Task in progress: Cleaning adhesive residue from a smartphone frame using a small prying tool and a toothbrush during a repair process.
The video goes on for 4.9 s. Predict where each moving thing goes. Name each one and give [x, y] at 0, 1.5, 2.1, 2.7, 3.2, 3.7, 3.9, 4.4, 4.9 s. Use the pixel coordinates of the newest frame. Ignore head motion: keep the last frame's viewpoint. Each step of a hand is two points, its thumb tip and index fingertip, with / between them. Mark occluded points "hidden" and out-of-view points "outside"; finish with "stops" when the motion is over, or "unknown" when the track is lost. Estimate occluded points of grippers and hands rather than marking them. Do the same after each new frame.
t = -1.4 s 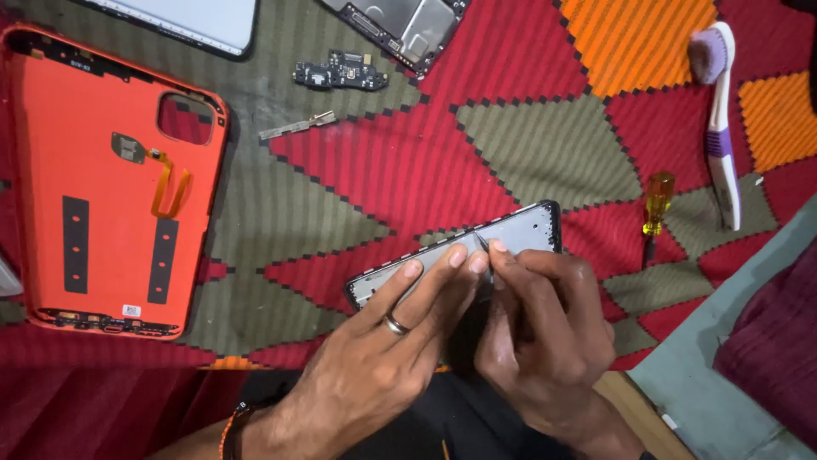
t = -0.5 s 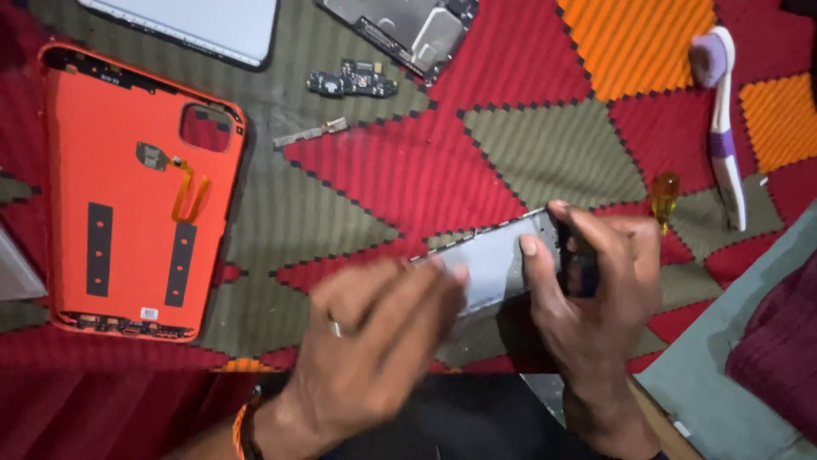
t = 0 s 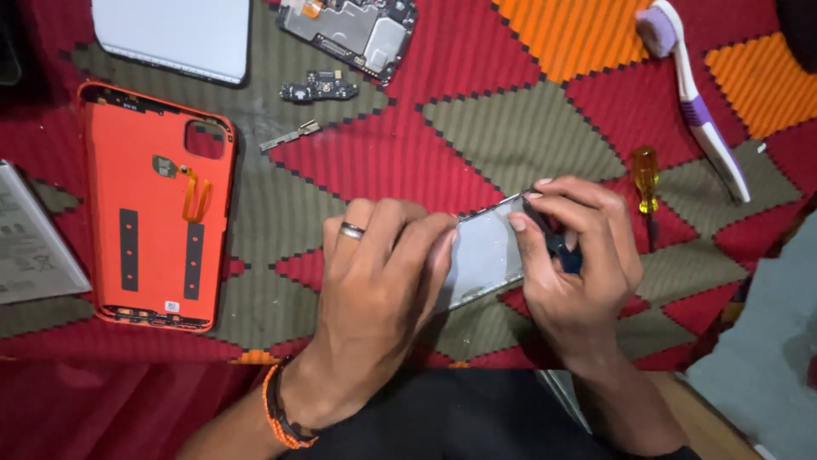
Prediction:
gray metal smartphone frame: [466, 259] [487, 281] [488, 282] [486, 286] [483, 288] [483, 292] [486, 292] [474, 314] [497, 330]
small blue-handled screwdriver: [557, 243] [601, 254] [600, 250] [587, 250] [542, 259] [538, 259] [561, 259] [593, 310] [610, 313]
left hand: [451, 231]/[451, 222] [480, 251]/[478, 256] [471, 261]/[464, 255] [465, 256]/[472, 254] [462, 253]/[469, 256] [464, 254]/[470, 257] [464, 267]/[466, 266] [479, 350]/[494, 332] [497, 391]/[492, 352]
right hand: [522, 206]/[535, 201] [553, 223]/[578, 232] [549, 222]/[576, 236] [552, 217]/[558, 235] [493, 240]/[506, 238] [501, 239]/[515, 238] [487, 255]/[523, 222] [530, 278]/[546, 290] [537, 317]/[547, 331]

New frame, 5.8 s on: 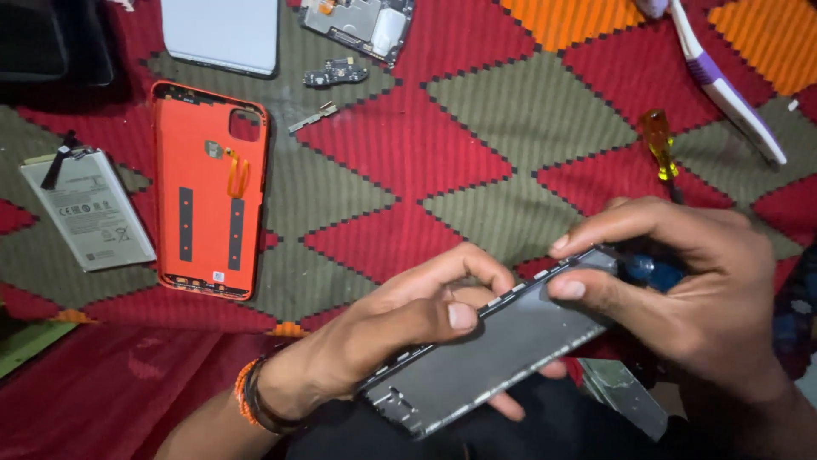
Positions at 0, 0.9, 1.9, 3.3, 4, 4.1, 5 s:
gray metal smartphone frame: [488, 345] [522, 348] [471, 234] [409, 201] [423, 212] stops
small blue-handled screwdriver: [638, 267] [600, 210] [598, 186] [603, 181] [565, 152] [566, 152] [571, 159]
left hand: [476, 311]/[506, 311] [484, 270]/[523, 290] [406, 215]/[442, 184] [406, 258]/[369, 186] [413, 324]/[475, 296] [467, 360]/[553, 350] [412, 326]/[439, 301]
right hand: [548, 278]/[569, 250] [580, 232]/[569, 239] [553, 187]/[557, 162] [637, 176]/[554, 143] [546, 172]/[569, 151] [546, 174]/[568, 152] [597, 161]/[602, 154]

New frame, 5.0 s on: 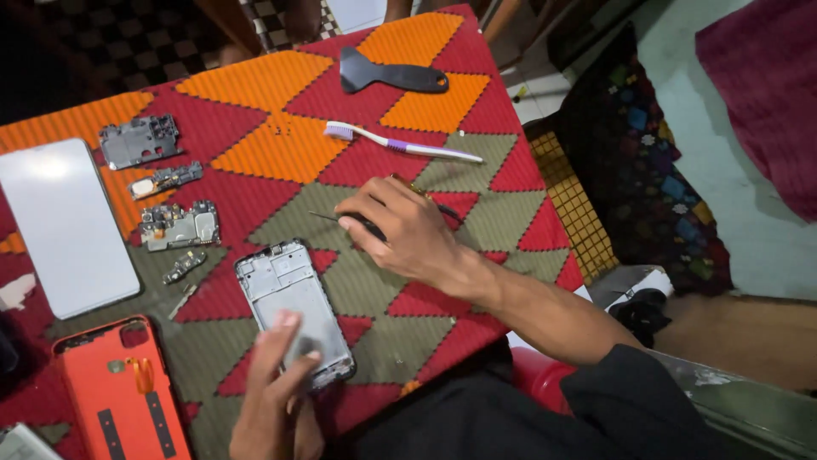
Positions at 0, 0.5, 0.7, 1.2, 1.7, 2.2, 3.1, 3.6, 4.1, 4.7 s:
gray metal smartphone frame: [295, 316] [295, 316] [295, 316] [288, 307] [264, 299] [277, 264] [297, 242] [293, 237] [285, 268] [283, 248]
white and purple toothbrush: [398, 144] [398, 144] [398, 144] [397, 143] [402, 140] [393, 150] [363, 166] [357, 179] [354, 195] [336, 201]
left hand: [300, 387]/[313, 358] [349, 369]/[320, 324] [357, 368]/[321, 319] [343, 324]/[263, 289] [312, 330]/[218, 260] [280, 251]/[282, 218] [246, 201]/[316, 187] [239, 197]/[317, 184] [231, 244]/[265, 231] [231, 198]/[299, 188]
right hand: [344, 218]/[341, 213] [339, 206]/[337, 206] [370, 178]/[363, 177] [410, 149]/[410, 137] [411, 140]/[414, 129] [403, 142]/[403, 129] [367, 156]/[359, 141] [370, 159]/[357, 144] [364, 176]/[361, 156] [354, 177]/[347, 152]

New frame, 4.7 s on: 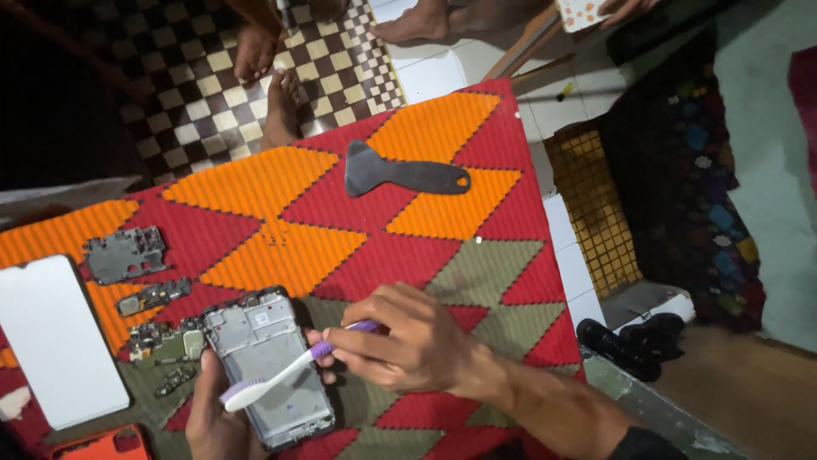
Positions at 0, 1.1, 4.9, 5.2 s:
white and purple toothbrush: [320, 350] [324, 341] [329, 338] [332, 332]
left hand: [208, 353]/[285, 321] [207, 362]/[250, 321] unknown
right hand: [338, 344]/[329, 335] [339, 333]/[335, 324] [345, 327]/[336, 324] [347, 324]/[349, 324]

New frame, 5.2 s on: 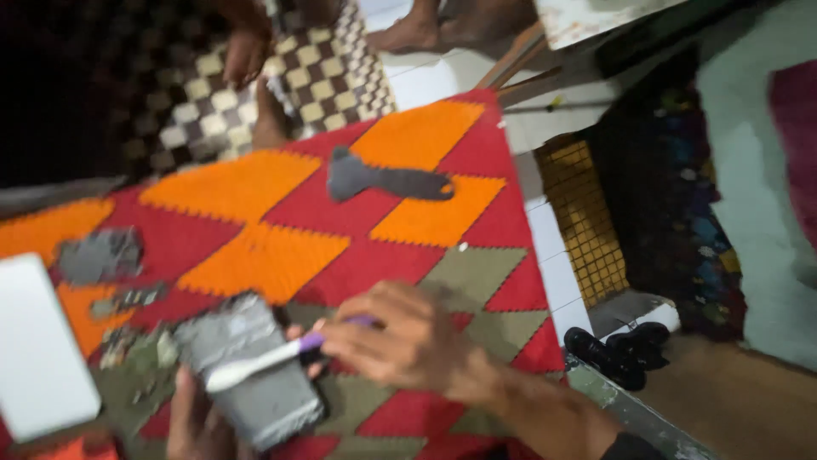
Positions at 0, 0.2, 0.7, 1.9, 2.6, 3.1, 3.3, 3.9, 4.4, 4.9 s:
gray metal smartphone frame: [249, 371] [277, 348] [248, 382] [256, 371] [255, 375] [249, 375] [259, 367] [247, 377] [257, 374] [250, 381]
white and purple toothbrush: [310, 342] [333, 308] [304, 295] [352, 278] [316, 332] [314, 344] [323, 316] [317, 355] [315, 344] [316, 335]
left hand: [227, 397]/[194, 368] [216, 344]/[278, 304] [174, 365]/[219, 285] [192, 354]/[249, 284] [190, 356]/[257, 295] [179, 358]/[253, 295] [189, 351]/[295, 316] [179, 358]/[282, 315] [190, 353]/[298, 324] [179, 362]/[287, 327]
right hand: [327, 334]/[329, 334] [345, 310]/[340, 301] [321, 297]/[315, 290] [349, 275]/[352, 270] [329, 316]/[328, 318] [321, 329]/[321, 333] [326, 320]/[327, 324] [337, 331]/[330, 341] [330, 326]/[326, 332] [331, 321]/[326, 326]

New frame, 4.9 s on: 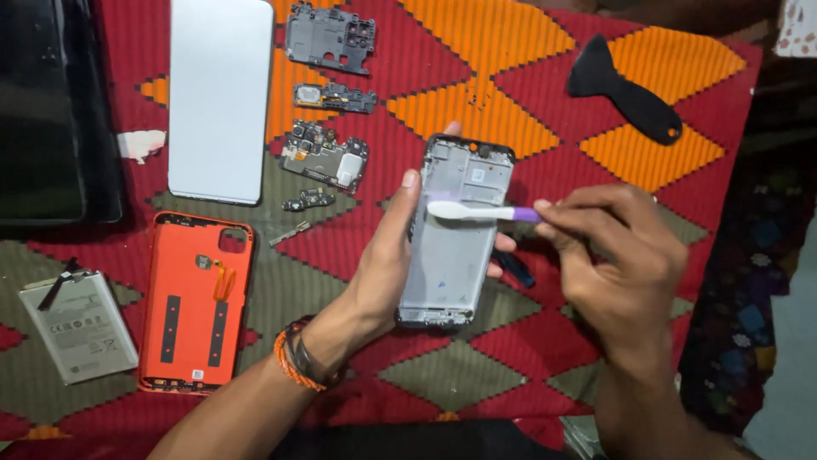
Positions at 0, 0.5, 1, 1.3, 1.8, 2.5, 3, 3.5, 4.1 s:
gray metal smartphone frame: [454, 230] [461, 251] [460, 264] [458, 270] [459, 281] [450, 272] [447, 272] [444, 273] [450, 280]
white and purple toothbrush: [525, 215] [523, 223] [545, 227] [536, 225] [546, 224] [524, 231] [510, 238] [522, 232] [570, 232]
left hand: [411, 173]/[500, 193] [420, 204]/[484, 168] [426, 214]/[508, 205] [426, 218]/[507, 216] [424, 228]/[462, 196] [412, 214]/[451, 172] [399, 203]/[469, 181] [399, 211]/[459, 173] [402, 225]/[464, 184]
right hand: [547, 206]/[552, 206] [553, 225]/[546, 218] [569, 231]/[570, 226] [564, 228]/[564, 224] [562, 225]/[567, 224] [556, 233]/[548, 230] [542, 240]/[539, 231] [541, 234]/[545, 227] [578, 232]/[585, 226]

